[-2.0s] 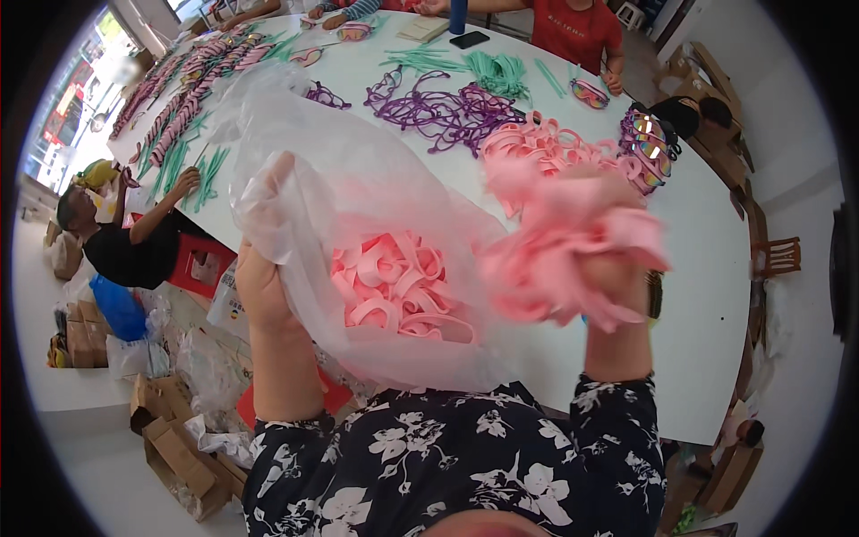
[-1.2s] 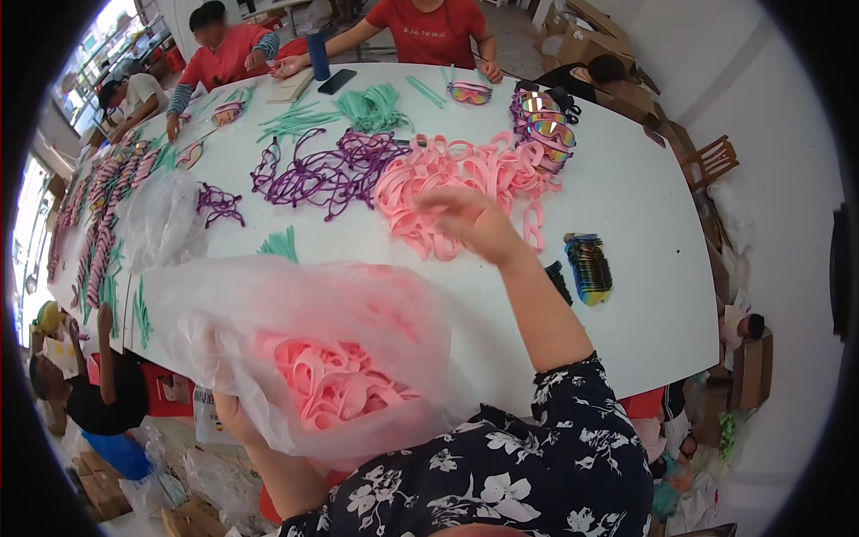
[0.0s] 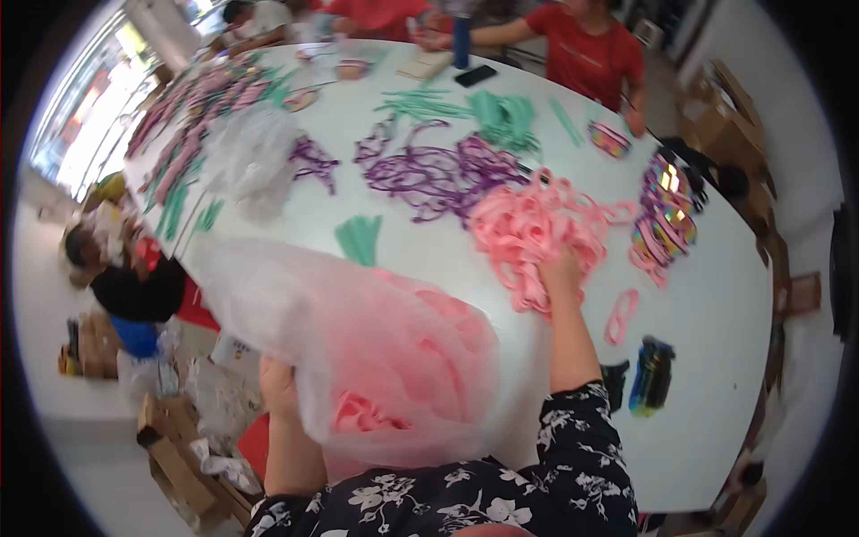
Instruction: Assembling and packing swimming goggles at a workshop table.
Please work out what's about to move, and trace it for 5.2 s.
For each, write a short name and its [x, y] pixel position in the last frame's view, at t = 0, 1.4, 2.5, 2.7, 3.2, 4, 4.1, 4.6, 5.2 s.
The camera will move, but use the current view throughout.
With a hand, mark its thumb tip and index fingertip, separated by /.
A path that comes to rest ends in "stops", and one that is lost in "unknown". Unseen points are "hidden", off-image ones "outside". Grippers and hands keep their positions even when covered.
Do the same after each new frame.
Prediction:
translucent plastic bag of pink gaskets: [376, 356] [277, 398] [391, 351] [393, 349] [395, 348] [390, 347] [385, 347] [276, 386] [345, 396]
bunch of pink goggle gaskets: [548, 248] [316, 386] hidden hidden hidden hidden hidden hidden hidden
bunch of pink goggle gaskets: [499, 215] [499, 215] [517, 235] [544, 215] [525, 217] [559, 236] [568, 246] [325, 395] hidden
left hand: [287, 343]/[295, 311] [164, 380]/[159, 336] [339, 319]/[348, 301] [338, 320]/[346, 303] [340, 320]/[346, 304] [347, 316]/[356, 290] [343, 320]/[352, 289] [173, 369]/[182, 315] [303, 352]/[319, 328]
right hand: [539, 263]/[555, 243] [336, 410]/[325, 390] [532, 258]/[535, 246] [568, 221]/[585, 199] [534, 205]/[549, 187] [560, 222]/[573, 205] [566, 231]/[578, 208] [329, 398]/[320, 360] [317, 408]/[308, 370]

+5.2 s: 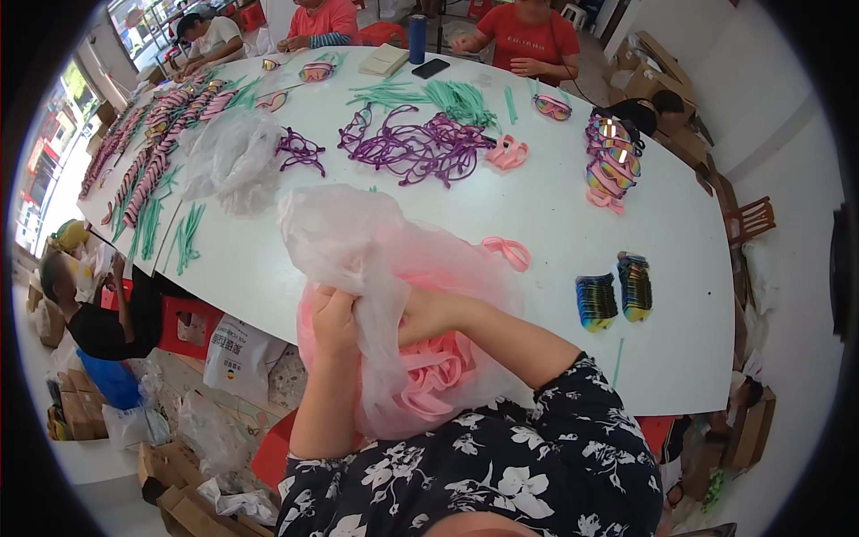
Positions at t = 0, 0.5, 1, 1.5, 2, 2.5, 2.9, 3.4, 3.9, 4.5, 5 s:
translucent plastic bag of pink gaskets: [403, 315] [412, 291] [416, 284] [416, 291] [408, 299] [417, 292] [412, 304] [386, 311] [370, 332] [399, 308] [396, 317]
small bunch of pink goggle gaskets: [507, 153] [507, 153] [507, 153] [498, 146] [552, 166] [569, 199] [494, 250] [536, 219] [318, 338] [340, 337] hidden
pink goggle gasket: [605, 203] [605, 203] [605, 203] [605, 203] [605, 203] [566, 225] hidden hidden hidden hidden hidden
pink goggle gasket: [507, 252] [507, 252] [507, 252] [507, 252] [507, 252] [507, 252] [512, 240] [535, 254] hidden hidden hidden
left hand: [356, 280]/[367, 255] [375, 271]/[378, 263] [365, 247]/[366, 242] [363, 252]/[361, 246] [345, 279]/[338, 273] [371, 262]/[367, 260] [365, 260]/[372, 254] [283, 266]/[298, 230] [210, 366]/[205, 299] [210, 323]/[217, 249] [169, 294]/[168, 245]
right hand: [374, 342]/[353, 310] [501, 131]/[500, 130] [465, 145]/[463, 141] [489, 155]/[511, 150] [555, 186]/[563, 180] [567, 216]/[574, 208] [493, 261]/[494, 247] [542, 214]/[549, 203] [331, 344]/[320, 317] [362, 375]/[351, 362] [516, 293]/[511, 281]

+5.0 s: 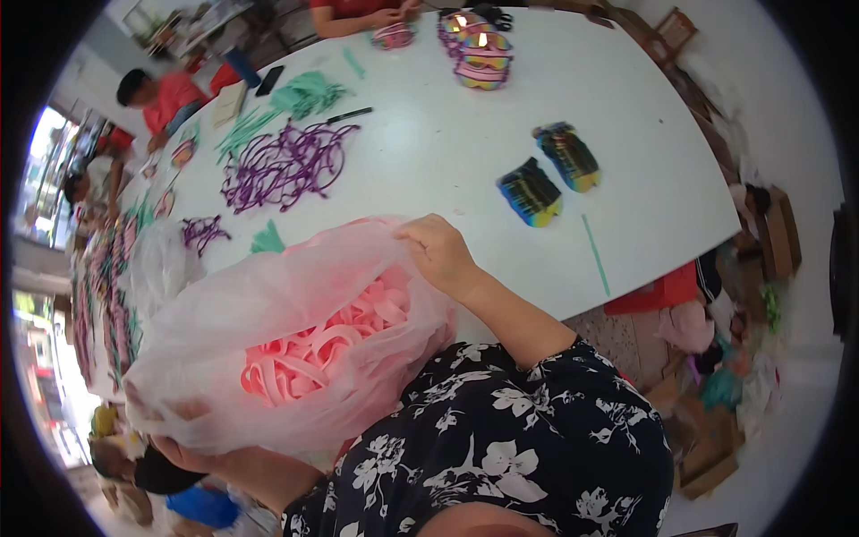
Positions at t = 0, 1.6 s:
translucent plastic bag of pink gaskets: [295, 336] [585, 500]
left hand: [146, 413]/[131, 380] [598, 460]/[604, 458]
right hand: [415, 242]/[403, 233] [593, 511]/[619, 489]

